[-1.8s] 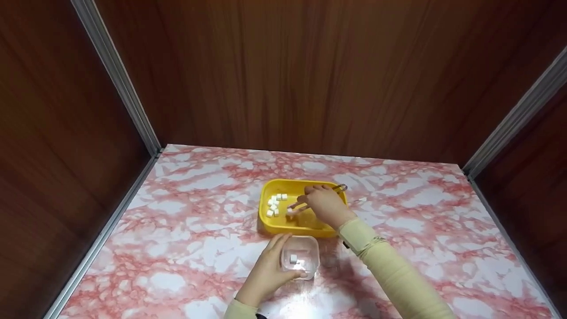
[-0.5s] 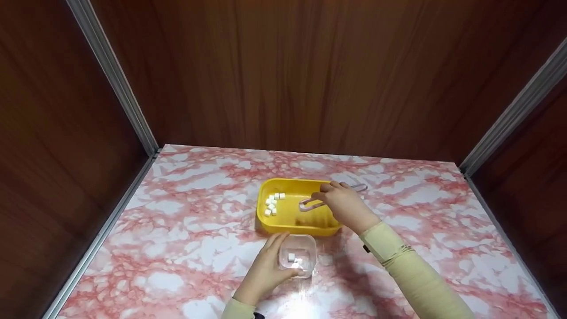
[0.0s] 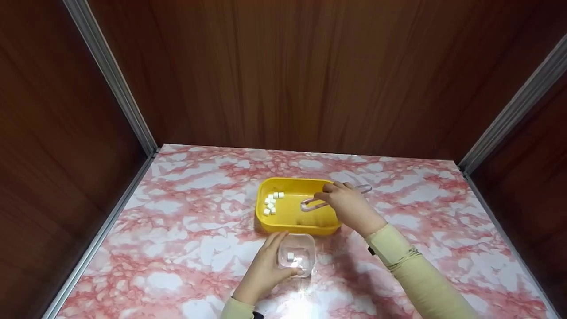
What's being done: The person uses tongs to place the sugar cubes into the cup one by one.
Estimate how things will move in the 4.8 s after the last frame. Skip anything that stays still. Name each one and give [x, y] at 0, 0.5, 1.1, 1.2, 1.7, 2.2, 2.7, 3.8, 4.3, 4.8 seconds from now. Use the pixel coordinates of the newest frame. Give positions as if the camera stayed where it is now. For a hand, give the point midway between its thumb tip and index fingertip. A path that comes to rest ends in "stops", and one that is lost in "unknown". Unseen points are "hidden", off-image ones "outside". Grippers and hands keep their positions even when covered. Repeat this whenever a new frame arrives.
pink-tipped metal tongs: [332, 198] [335, 200] [332, 208] [331, 210] [327, 222] [322, 234] [319, 239] [321, 236] [326, 231] [328, 224]
white sugar cube: [304, 206] [305, 207] [303, 218] [302, 220] [297, 233] [294, 248] [292, 255] hidden hidden hidden
right hand: [328, 197] [330, 199] [330, 208] [330, 209] [323, 224] [319, 236] [316, 241] [319, 237] [323, 230] [324, 222]

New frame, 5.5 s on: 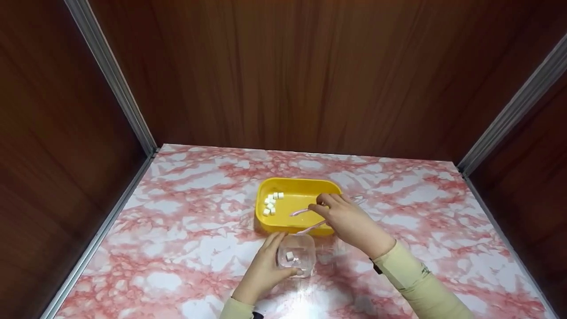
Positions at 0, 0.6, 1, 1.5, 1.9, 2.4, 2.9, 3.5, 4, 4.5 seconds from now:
pink-tipped metal tongs: [325, 214] [322, 206] [317, 198] [313, 192] [309, 190] [309, 189] [306, 190] stops
right hand: [322, 214] [318, 203] [313, 198] [308, 191] [307, 190] [305, 188] [304, 187] [301, 185] [302, 188] [302, 190]

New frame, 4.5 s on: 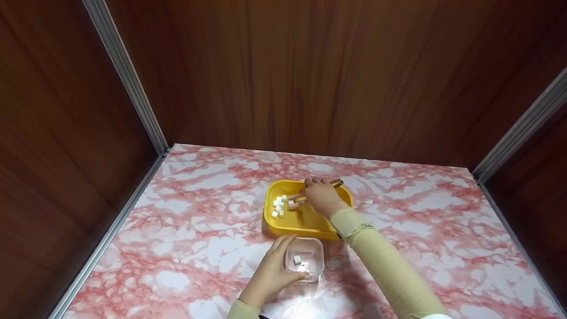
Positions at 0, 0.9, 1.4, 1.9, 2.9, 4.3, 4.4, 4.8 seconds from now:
pink-tipped metal tongs: [312, 193] [312, 195] [312, 196] [312, 196] [321, 197] [327, 203] stops
white sugar cube: [291, 202] [292, 204] [291, 204] [290, 204] [298, 204] [302, 210] stops
right hand: [311, 193] [308, 195] [311, 195] [310, 194] [321, 194] [326, 202] [327, 203] [331, 202]

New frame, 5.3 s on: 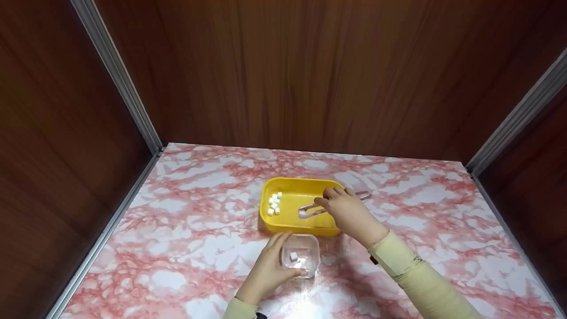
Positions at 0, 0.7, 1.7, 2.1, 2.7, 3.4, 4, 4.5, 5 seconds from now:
pink-tipped metal tongs: [330, 205] [334, 215] [326, 237] [325, 241] [325, 241] [329, 236] [333, 230] [334, 217] [334, 213]
white sugar cube: [302, 213] [303, 224] [299, 250] [299, 255] hidden hidden hidden hidden hidden
right hand: [328, 202] [331, 213] [325, 236] [324, 240] [324, 239] [326, 236] [330, 227] [332, 214] [330, 212]

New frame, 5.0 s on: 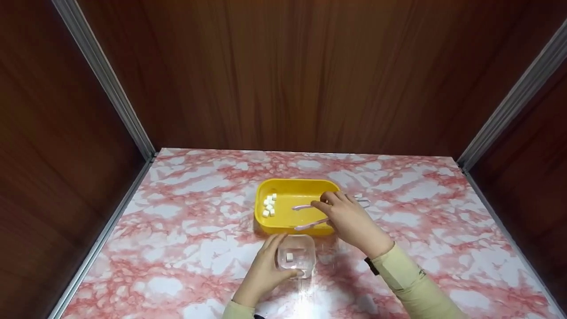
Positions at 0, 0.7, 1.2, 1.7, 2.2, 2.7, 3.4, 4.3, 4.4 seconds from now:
pink-tipped metal tongs: [328, 212] [322, 202] [317, 194] [312, 189] [308, 186] [301, 184] [298, 185] stops
right hand: [324, 211] [318, 199] [312, 193] [308, 189] [303, 186] [299, 182] [295, 183] stops

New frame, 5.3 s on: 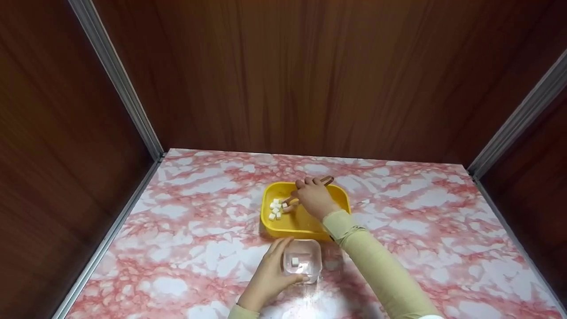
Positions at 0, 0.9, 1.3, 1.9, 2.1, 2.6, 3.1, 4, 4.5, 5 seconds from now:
pink-tipped metal tongs: [305, 193] [306, 196] [310, 196] [322, 194] [324, 195] [328, 198] [333, 197] [341, 200] [349, 202] [351, 209]
white sugar cube: [284, 205] [286, 207] [288, 206] [298, 201] [300, 203] [303, 205] [307, 205] [314, 207] [319, 208] [320, 215]
right hand: [303, 193] [304, 195] [308, 195] [320, 194] [321, 194] [325, 197] [331, 196] [340, 198] [344, 201] [348, 206]

